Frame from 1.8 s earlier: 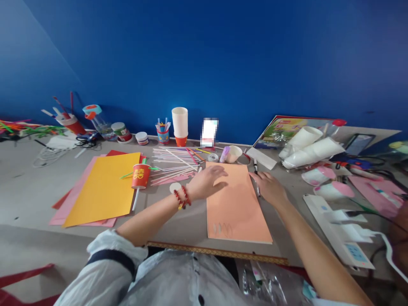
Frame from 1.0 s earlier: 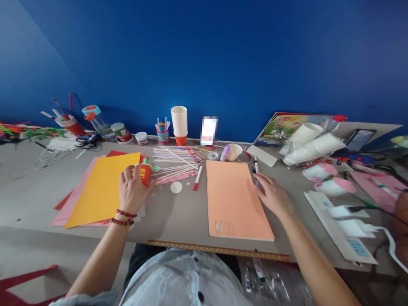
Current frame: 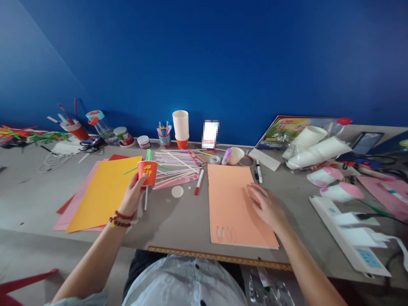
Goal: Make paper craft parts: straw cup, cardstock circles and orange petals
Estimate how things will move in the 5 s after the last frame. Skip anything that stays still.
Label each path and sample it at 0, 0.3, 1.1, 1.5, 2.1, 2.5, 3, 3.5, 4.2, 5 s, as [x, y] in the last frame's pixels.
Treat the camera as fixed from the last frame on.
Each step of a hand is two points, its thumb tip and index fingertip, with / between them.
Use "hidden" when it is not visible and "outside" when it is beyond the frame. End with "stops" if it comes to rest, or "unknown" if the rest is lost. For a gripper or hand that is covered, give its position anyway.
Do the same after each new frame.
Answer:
red paper cup with green straws: [148, 173] [147, 174] [194, 212] [195, 210] [195, 210] [195, 209] [190, 212] [191, 212] [143, 176] [142, 175]
left hand: [147, 175]/[148, 173] [147, 175]/[145, 172] [191, 223]/[189, 199] [191, 219]/[189, 197] [191, 218]/[190, 195] [191, 216]/[189, 194] [183, 215]/[186, 196] [186, 219]/[187, 197] [141, 181]/[136, 175] [200, 198]/[198, 189]
right hand: [251, 196]/[245, 186] [243, 199]/[237, 191] [207, 188]/[210, 194] [204, 191]/[209, 196] [201, 191]/[207, 194] [199, 189]/[203, 191] [203, 205]/[198, 191] [201, 200]/[198, 188] [226, 198]/[224, 194] [227, 211]/[222, 204]

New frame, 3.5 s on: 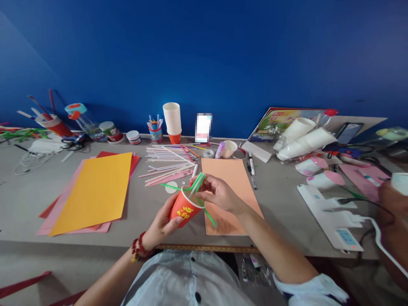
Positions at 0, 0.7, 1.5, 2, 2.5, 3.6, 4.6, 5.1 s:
red paper cup with green straws: [186, 208] [134, 174] stops
white marker with red end: [194, 173] [194, 173] [194, 173] [191, 171] [246, 201] [249, 203] [251, 204] [253, 209]
red marker cap: [192, 182] [192, 182] [192, 182] [185, 182] [224, 198] [248, 187] [249, 188] [248, 190]
light orange paper sheet with petal outlines: [231, 195] [231, 195] [231, 195] [231, 195] [231, 195] [231, 206] [235, 207] [235, 214]
left hand: [181, 215]/[181, 193] [132, 178]/[127, 173] [194, 193]/[192, 184] [186, 183]/[183, 183] [217, 219]/[217, 200] [214, 234]/[216, 208] unknown
right hand: [195, 196]/[192, 184] [220, 192]/[218, 188] [221, 203]/[216, 197] [220, 204]/[217, 198] [231, 194]/[222, 194] [242, 199]/[243, 187] [248, 201]/[244, 189] [247, 204]/[243, 192]

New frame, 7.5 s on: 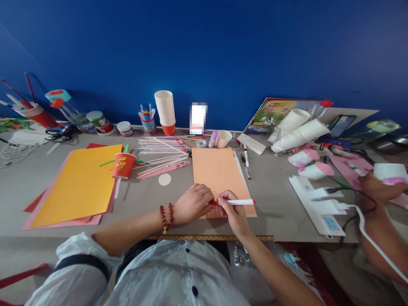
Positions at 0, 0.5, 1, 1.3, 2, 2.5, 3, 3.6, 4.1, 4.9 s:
white marker with red end: [237, 202] [244, 203] [241, 208] [237, 205] [234, 211] stops
red marker cap: [214, 202] [216, 208] [193, 184] [183, 166] stops
left hand: [218, 206]/[212, 204] [222, 210]/[211, 221] [196, 188]/[194, 186] [206, 217]/[212, 206] [205, 219]/[208, 211] stops
right hand: [220, 197]/[220, 203] [221, 200]/[224, 211] [229, 199]/[224, 197] [226, 196]/[220, 192] [220, 207]/[224, 213] [220, 208]/[224, 214] [219, 207]/[223, 214] [219, 207]/[222, 214] [219, 207]/[223, 214] [221, 211]/[224, 217]

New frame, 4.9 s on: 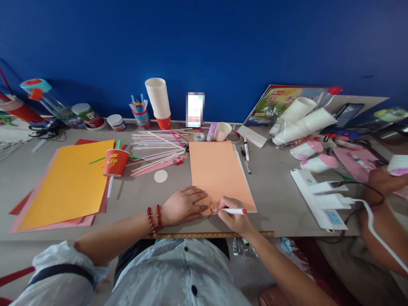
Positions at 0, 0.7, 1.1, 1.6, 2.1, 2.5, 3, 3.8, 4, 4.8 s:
white marker with red end: [233, 211] [237, 209] [233, 209] [232, 208] [232, 209] [233, 209] [233, 210] [241, 206] [239, 209] [237, 208]

